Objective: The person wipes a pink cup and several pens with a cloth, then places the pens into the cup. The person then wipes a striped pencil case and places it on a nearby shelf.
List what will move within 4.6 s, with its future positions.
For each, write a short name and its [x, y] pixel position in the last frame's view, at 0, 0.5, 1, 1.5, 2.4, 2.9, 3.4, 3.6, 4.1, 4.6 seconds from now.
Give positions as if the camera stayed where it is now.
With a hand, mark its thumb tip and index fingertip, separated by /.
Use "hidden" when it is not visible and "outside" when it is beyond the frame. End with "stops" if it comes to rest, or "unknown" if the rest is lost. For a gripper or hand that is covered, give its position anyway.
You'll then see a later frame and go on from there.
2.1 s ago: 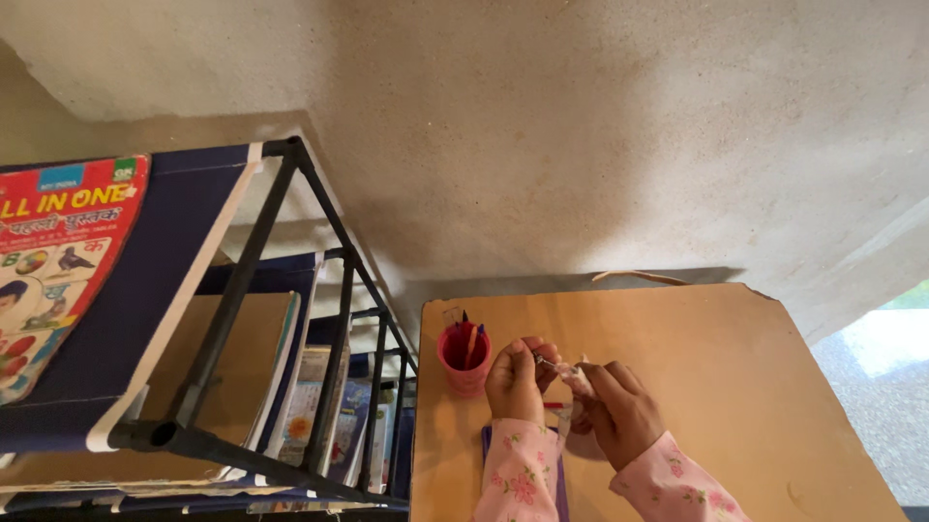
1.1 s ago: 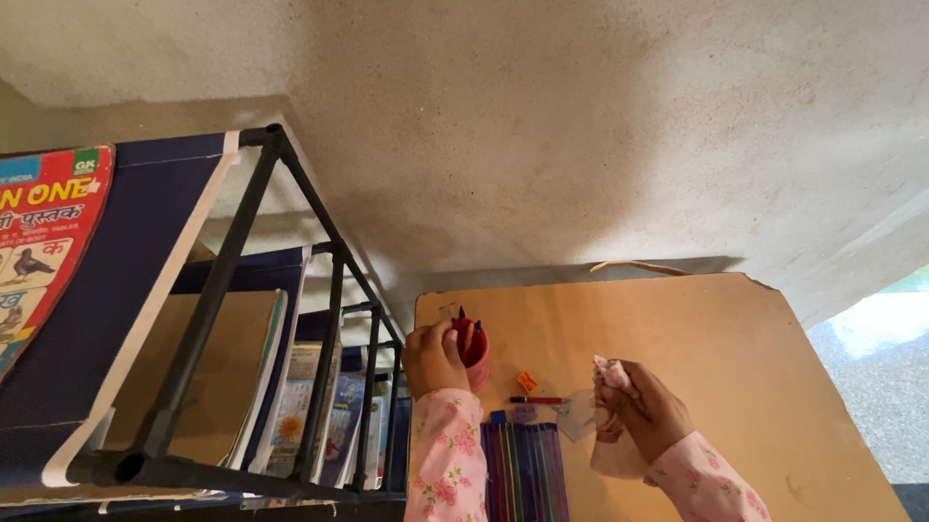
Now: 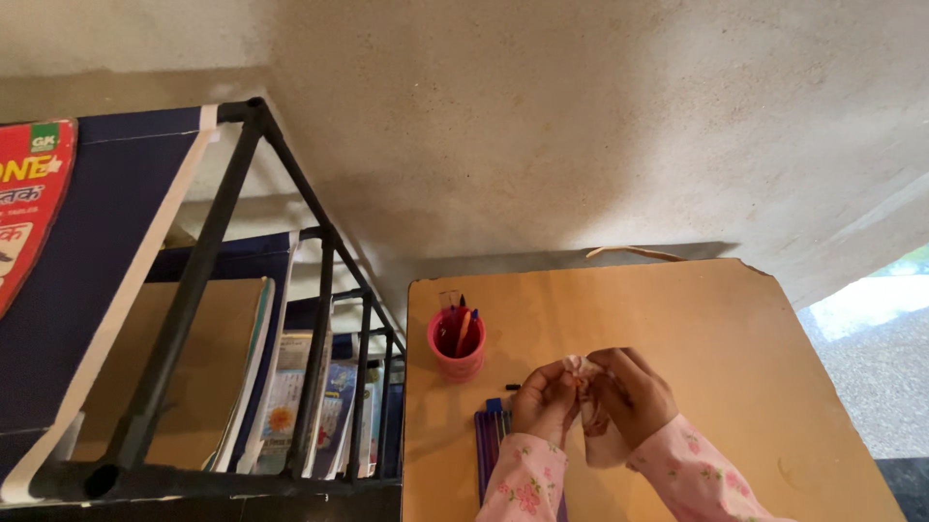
orange sharpener: [573, 377] [570, 373] [567, 370] [566, 361] [489, 341] hidden hidden hidden hidden hidden
left hand: [568, 375]/[570, 366] [561, 373]/[561, 359] [561, 370]/[566, 360] [557, 363]/[563, 350] [493, 343]/[485, 333] [519, 374]/[523, 361] [525, 378]/[524, 378] [546, 368]/[557, 376] [553, 370]/[560, 374] [546, 368]/[556, 359]
right hand: [601, 385]/[594, 363] [599, 384]/[583, 372] [614, 375]/[597, 360] [587, 372]/[583, 356] [604, 362]/[601, 353] [614, 365]/[621, 351] [615, 372]/[609, 357] [589, 379]/[582, 364] [577, 382]/[573, 365] [581, 390]/[574, 370]

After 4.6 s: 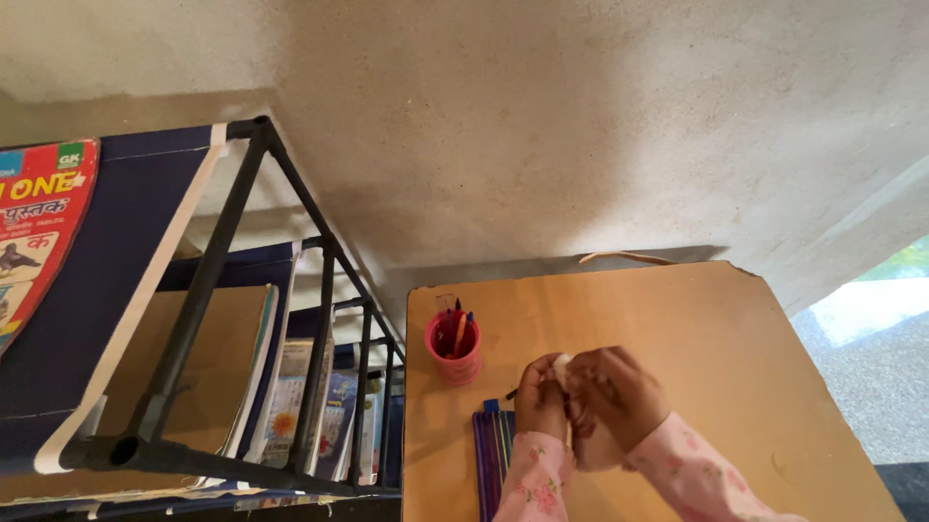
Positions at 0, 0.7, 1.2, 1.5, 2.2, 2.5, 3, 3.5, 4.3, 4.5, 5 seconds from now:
floral wiping cloth: [589, 428] [595, 422] [588, 421] [609, 432] [621, 425] [612, 417] [607, 400] [583, 434] [632, 433] stops
short red pencil: [512, 393] [512, 393] [512, 393] [512, 393] [544, 368] [593, 344] hidden hidden hidden hidden hidden
small purple eraser: hidden hidden [550, 346] [462, 319] hidden hidden hidden hidden hidden hidden hidden
left hand: [550, 367]/[560, 358] [556, 367]/[560, 356] [555, 351]/[558, 332] [464, 322]/[457, 310] [530, 386]/[522, 381] [583, 378]/[578, 381] [583, 386]/[586, 389] [554, 362]/[543, 354] [453, 327]/[449, 316] [470, 344]/[463, 316] [562, 393]/[565, 386]
right hand: [584, 386]/[577, 366] [592, 374]/[589, 360] [589, 376]/[586, 362] [601, 385]/[597, 372] [622, 379]/[616, 371] [605, 367]/[609, 354] [609, 352]/[609, 341] [567, 392]/[563, 367] [615, 395]/[620, 376] [616, 396]/[617, 381] [617, 401]/[620, 386]

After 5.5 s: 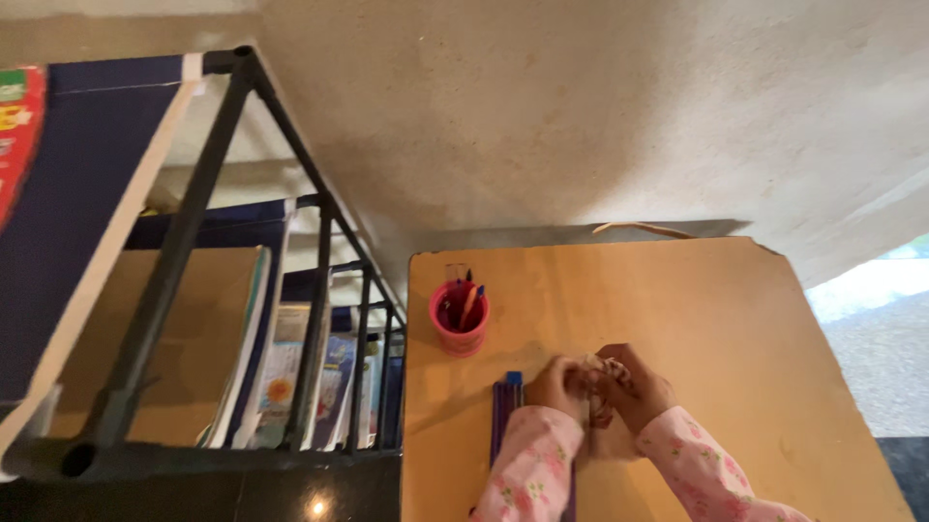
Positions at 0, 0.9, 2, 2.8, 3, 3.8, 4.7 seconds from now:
floral wiping cloth: [608, 410] [632, 423] [628, 419] [620, 414] [616, 410] [597, 370] [580, 386]
clear plastic protractor: [583, 378] [583, 378] [583, 378] [583, 378] [594, 374] [574, 319] [561, 330]
left hand: [577, 375]/[577, 367] [438, 295]/[437, 277] [580, 387]/[568, 354] [579, 381]/[566, 348] [590, 381]/[579, 370] [549, 327]/[577, 324] [522, 326]/[584, 329]
right hand: [598, 381]/[605, 360] [610, 378]/[616, 344] [617, 374]/[640, 354] [617, 378]/[639, 358] [626, 364]/[643, 358] [597, 341]/[582, 324] [585, 389]/[575, 363]

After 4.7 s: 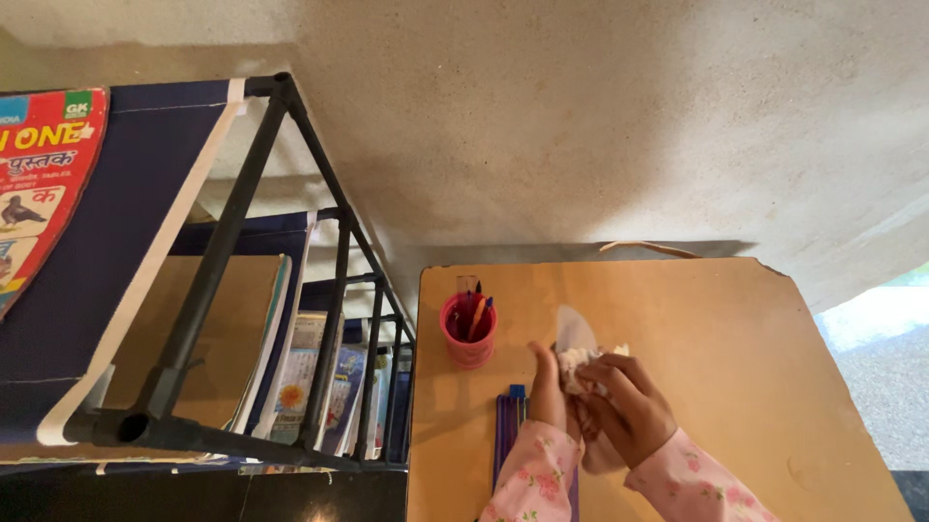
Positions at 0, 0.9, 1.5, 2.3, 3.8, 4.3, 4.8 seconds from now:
floral wiping cloth: [592, 394] [590, 416] [602, 411] [610, 415] [619, 432] [551, 421] [521, 408]
striped pencil case: [509, 438] [509, 438] [509, 438] [509, 438] [537, 446] [513, 422] [532, 455]
clear plastic protractor: [575, 336] [506, 314] [467, 313] [471, 322] stops
left hand: [536, 336]/[597, 341] [488, 314]/[491, 301] [455, 318]/[447, 312] [501, 370]/[476, 345] [535, 477]/[542, 454] [572, 465]/[548, 441] [595, 497]/[572, 470]
right hand: [598, 398]/[588, 371] [592, 403]/[579, 384] [606, 388]/[599, 368] [612, 386]/[604, 362] [602, 389]/[605, 371] [557, 467]/[528, 458] [516, 441]/[505, 435]

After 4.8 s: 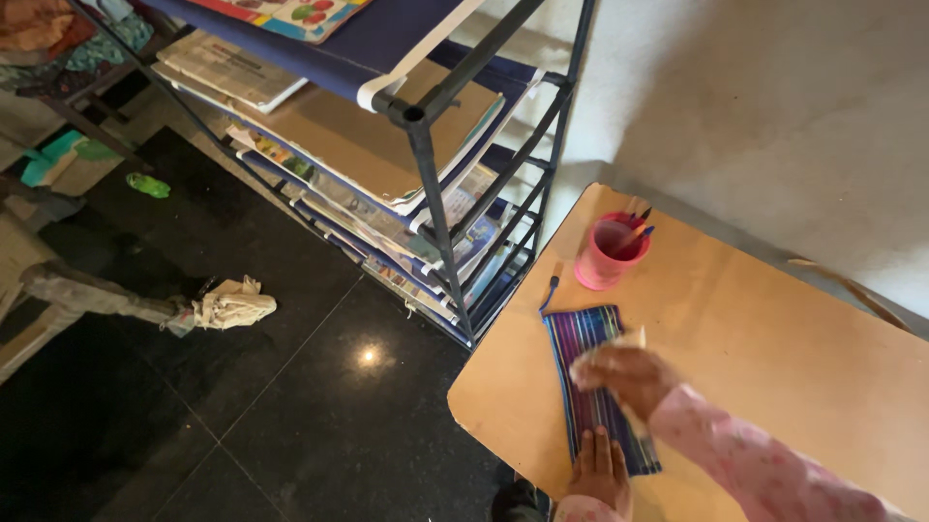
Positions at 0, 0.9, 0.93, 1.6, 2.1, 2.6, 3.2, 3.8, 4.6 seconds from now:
floral wiping cloth: [617, 355] [581, 369] [581, 376] [628, 399] [681, 364] [681, 364] hidden hidden hidden
pink cup: [611, 252] [611, 252] [611, 252] [611, 252] [618, 254] [624, 257] [574, 256] outside outside
striped pencil case: [598, 399] [600, 410] [600, 410] [620, 408] [620, 408] [620, 408] hidden hidden hidden
left hand: [619, 475]/[612, 442] [628, 474]/[617, 445] [628, 472]/[617, 444] [607, 384]/[598, 359] [610, 292]/[574, 241] [617, 282]/[593, 238] [556, 290]/[529, 222] outside outside
right hand: [591, 379]/[582, 369] [553, 380]/[550, 389] [554, 383]/[550, 392] [617, 397]/[609, 379] [666, 310]/[682, 264] [634, 293]/[647, 238] [604, 309]/[607, 204] [466, 79]/outside outside

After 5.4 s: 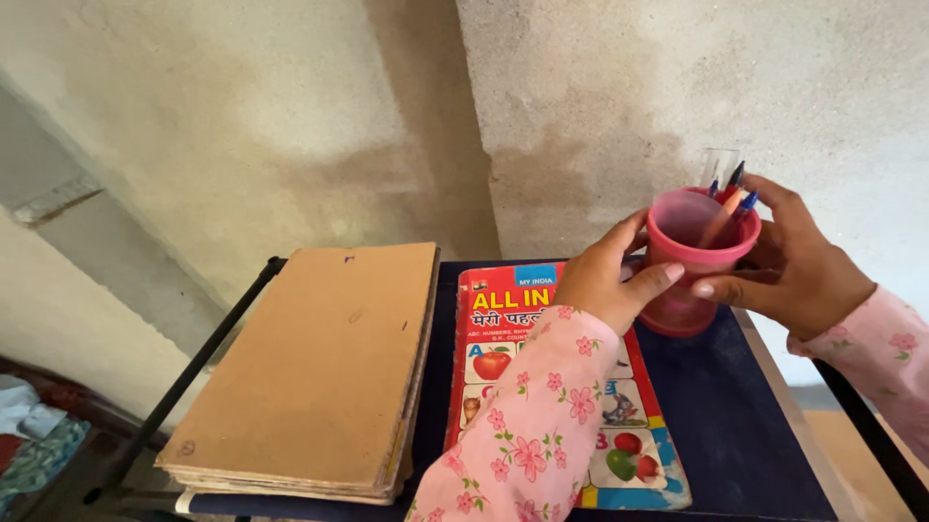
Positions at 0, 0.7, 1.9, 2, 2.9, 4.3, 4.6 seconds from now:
pink cup: [692, 264] [712, 238] stops
left hand: [679, 271]/[650, 206] [706, 290]/[671, 214] outside outside outside outside outside
right hand: [707, 290]/[741, 183] [822, 299]/[885, 186] outside outside outside outside outside

